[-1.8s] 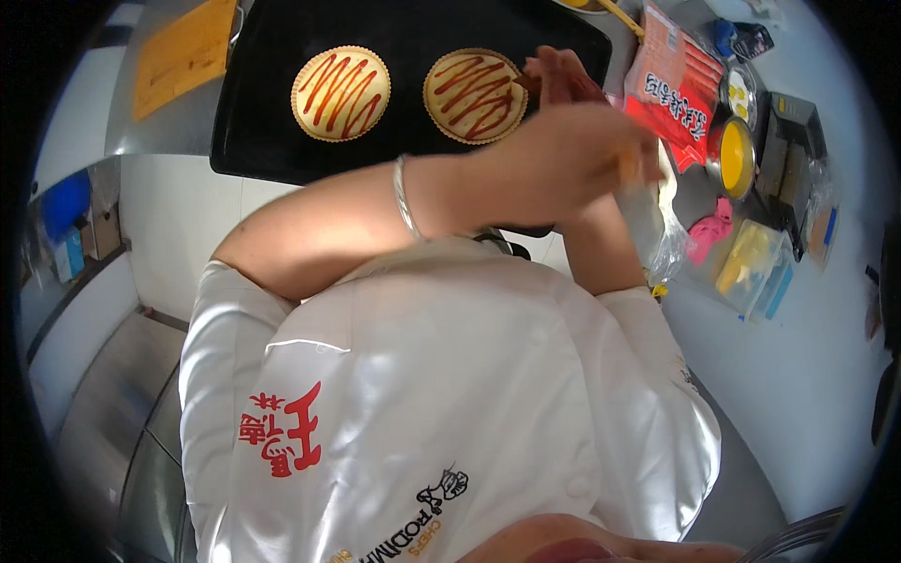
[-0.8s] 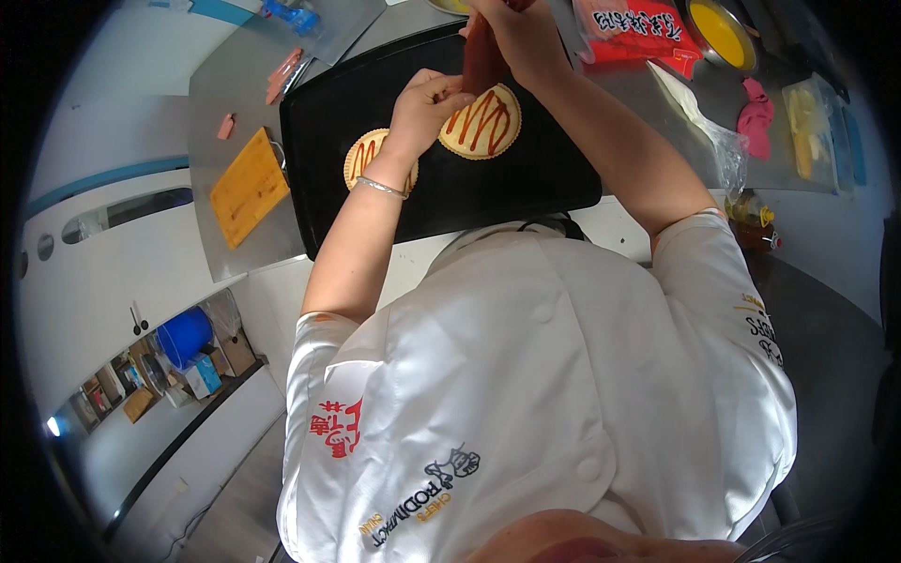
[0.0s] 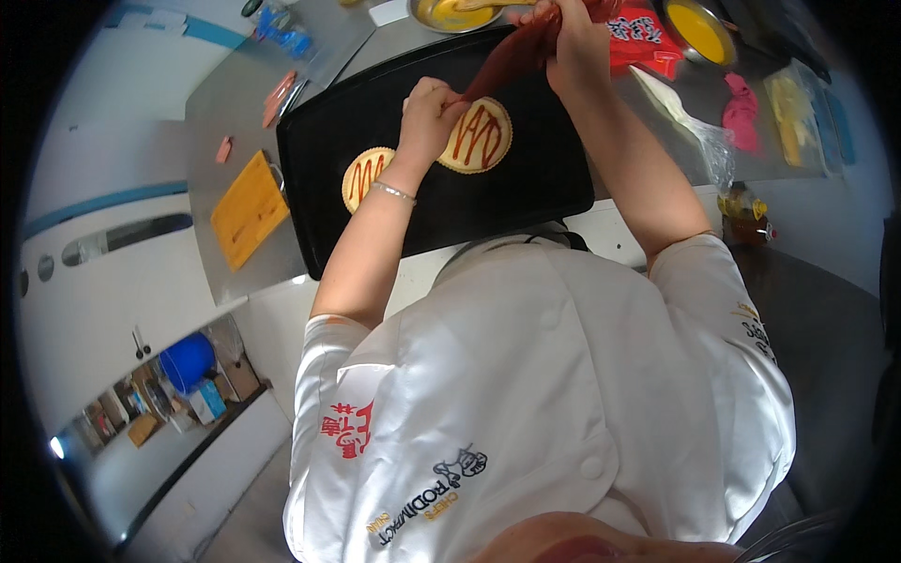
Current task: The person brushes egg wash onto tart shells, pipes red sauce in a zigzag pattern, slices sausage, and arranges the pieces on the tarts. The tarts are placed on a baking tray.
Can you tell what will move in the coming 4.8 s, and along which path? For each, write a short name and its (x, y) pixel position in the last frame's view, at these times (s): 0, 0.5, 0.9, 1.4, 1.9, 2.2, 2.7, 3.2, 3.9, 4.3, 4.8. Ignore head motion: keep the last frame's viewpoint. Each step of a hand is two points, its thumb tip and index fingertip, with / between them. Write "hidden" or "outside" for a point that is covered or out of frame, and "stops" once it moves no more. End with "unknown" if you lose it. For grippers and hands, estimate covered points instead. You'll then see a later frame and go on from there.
red sauce piping bag: (518, 53) (584, 65) (670, 81) (818, 129) (830, 135) (785, 116) (823, 109) hidden hidden hidden hidden
left hand: (465, 106)/(457, 103) (471, 120)/(470, 121) (598, 118)/(597, 122) (766, 136)/(771, 142) (785, 130)/(789, 133) (754, 144)/(760, 139) (707, 142)/(705, 126) (635, 162)/(623, 140) (414, 327)/(408, 326) (301, 348)/(283, 340) (266, 262)/(246, 242)
right hand: outside (661, 48)/(631, 23) (682, 39)/(691, 59) unknown

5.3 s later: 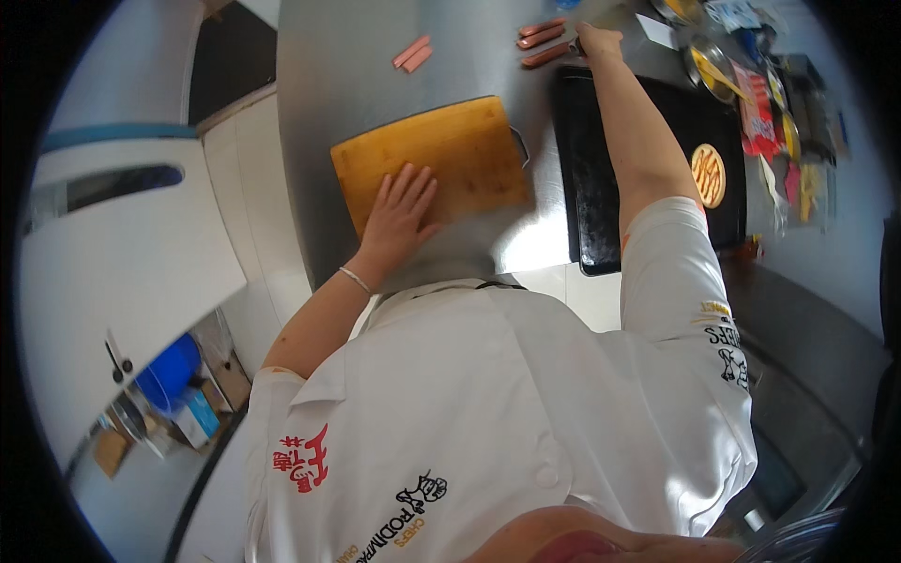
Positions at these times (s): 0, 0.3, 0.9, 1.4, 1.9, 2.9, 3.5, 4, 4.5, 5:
steel cleaver: (626, 42) (630, 46) (601, 182) (592, 200) (548, 191) (424, 204) (428, 201) (424, 199) stops
short pink sausage piece: (417, 59) (417, 59) (417, 59) (424, 59) (432, 187) stops
left hand: (434, 227)/(433, 185) (429, 236)/(443, 203) (435, 127)/(443, 111) (429, 46)/(419, 46) (440, 196)/(430, 191) (414, 226)/(427, 207) (413, 229)/(426, 211) (413, 231)/(427, 212) (416, 229)/(429, 208) (415, 225)/(430, 199)
right hand: (578, 24)/(593, 35) (628, 57)/(626, 52) (597, 238)/(583, 259) (587, 258)/(574, 280) (559, 253)/(554, 275) (498, 233)/(496, 213) (499, 231)/(495, 213) (496, 232)/(498, 218) (496, 228)/(500, 219) (486, 219)/(488, 207)

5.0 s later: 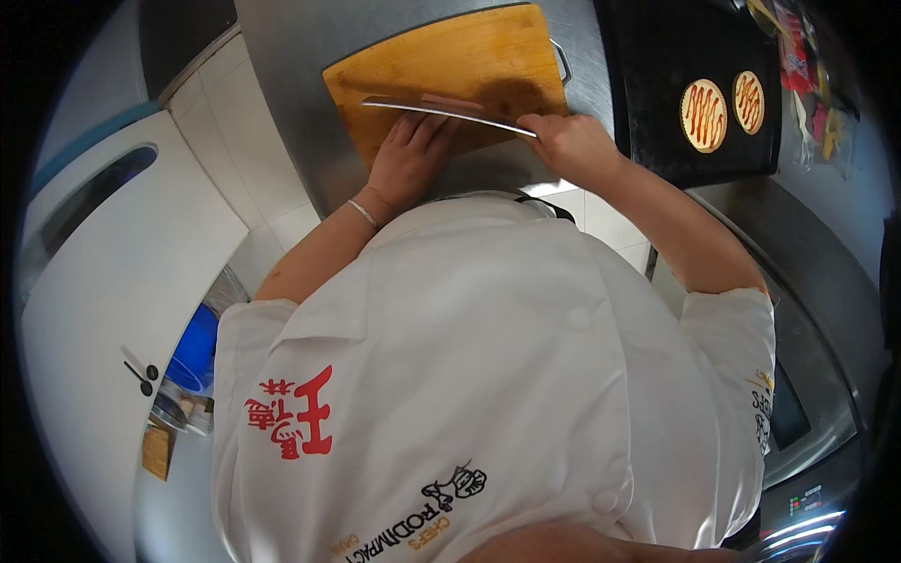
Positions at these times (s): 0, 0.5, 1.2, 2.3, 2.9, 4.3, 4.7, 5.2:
steel cleaver: (450, 114) (500, 160) (501, 166) (480, 105) (470, 105) (485, 85) (474, 87) (483, 88)
short pink sausage piece: (452, 103) (473, 113) (450, 97) (465, 102) (468, 98) (473, 92) (472, 80) (472, 94)
left hand: (440, 148)/(456, 118) (425, 86)/(422, 74) (435, 100)/(432, 80) (457, 114)/(446, 105) (454, 114)/(442, 103) (461, 108)/(480, 99) (456, 106)/(477, 97) (453, 108)/(475, 99)
right hand: (527, 137)/(527, 123) (588, 169)/(562, 145) (580, 183)/(562, 165) (532, 185)/(531, 162) (518, 180)/(522, 162) (541, 166)/(543, 148) (533, 172)/(534, 157) (536, 163)/(542, 152)

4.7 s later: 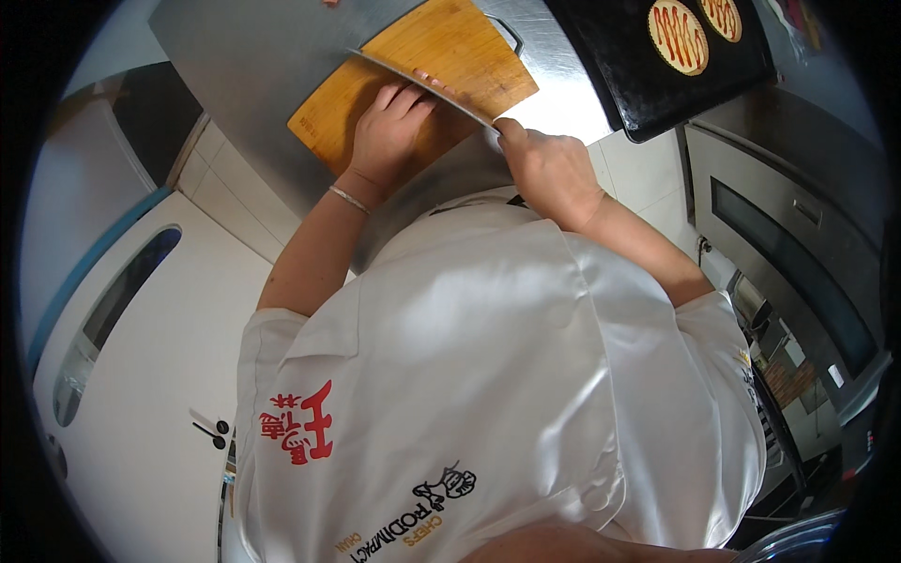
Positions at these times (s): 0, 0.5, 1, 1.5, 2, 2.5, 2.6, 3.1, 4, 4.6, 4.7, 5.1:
steel cleaver: (428, 87) (436, 86) (437, 78) (444, 77) (440, 84) (442, 82) (434, 85) (429, 92) (433, 91) (433, 82) (430, 85) (428, 92)
left hand: (421, 111)/(438, 95) (420, 114)/(437, 98) (444, 113)/(448, 97) (441, 110)/(446, 97) (437, 112)/(441, 101) (427, 114)/(441, 99) (426, 113)/(442, 99) (425, 112)/(445, 98) (426, 117)/(440, 102) stops

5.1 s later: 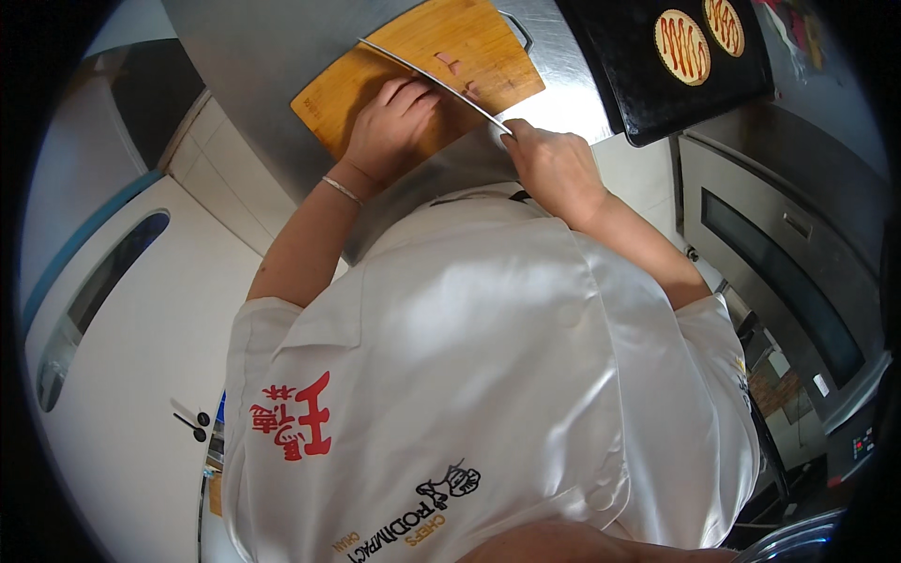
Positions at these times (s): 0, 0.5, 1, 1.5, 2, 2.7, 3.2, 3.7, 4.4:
steel cleaver: (436, 82) (434, 70) (423, 78) (425, 74) (415, 77) (418, 81) (412, 73) (427, 105) (481, 147)
left hand: (427, 112)/(438, 94) (429, 110)/(442, 93) (427, 112)/(436, 95) (426, 113)/(434, 92) (423, 112)/(431, 93) (412, 103)/(421, 92) (419, 103)/(422, 97) (323, 75)/(320, 67) (449, 81)/(457, 42)
right hand: (507, 141)/(517, 137) (501, 127)/(509, 119) (492, 130)/(502, 126) (498, 129)/(510, 127) (486, 127)/(500, 125) (493, 134)/(504, 132) (479, 124)/(492, 118) (533, 134)/(514, 110) (577, 147)/(553, 130)

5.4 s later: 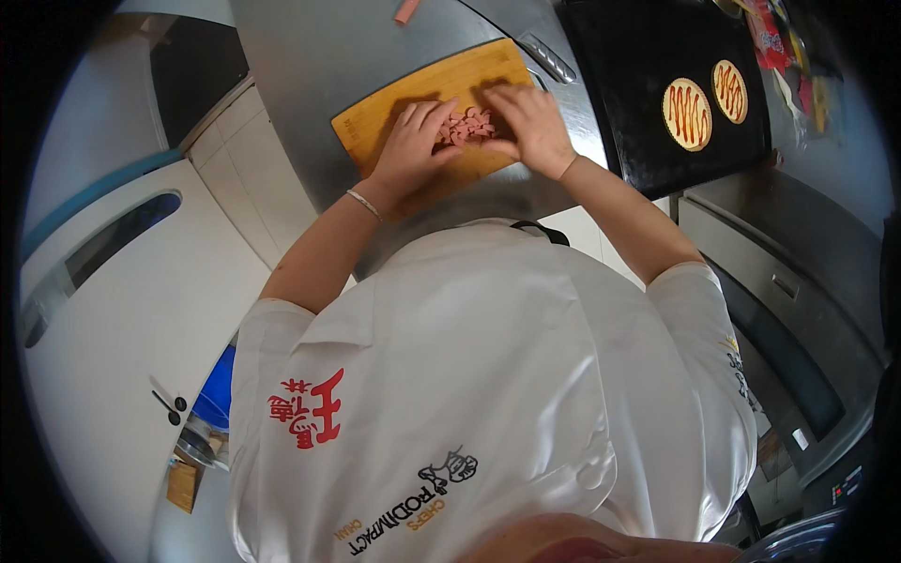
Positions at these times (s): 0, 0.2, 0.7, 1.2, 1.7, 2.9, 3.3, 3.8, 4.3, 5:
short pink sausage piece: (466, 127) (466, 134) (462, 131) (453, 130) (445, 128) (440, 132) (443, 108) (465, 123) (491, 131) (733, 144)
left hand: (460, 150)/(457, 103) (461, 151)/(463, 113) (451, 136)/(449, 128) (445, 135)/(445, 127) (439, 130)/(438, 121) (432, 135)/(421, 133) (432, 124)/(416, 127) (432, 93)/(428, 114) (465, 102)/(477, 122) (600, 140)/(609, 153)
right hand: (489, 132)/(492, 84) (478, 147)/(474, 107) (471, 141)/(470, 128) (461, 136)/(463, 121) (448, 134)/(451, 122) (446, 138)/(453, 130) (454, 93)/(464, 94) (477, 80)/(491, 101) (488, 92)/(495, 108) (722, 120)/(723, 129)

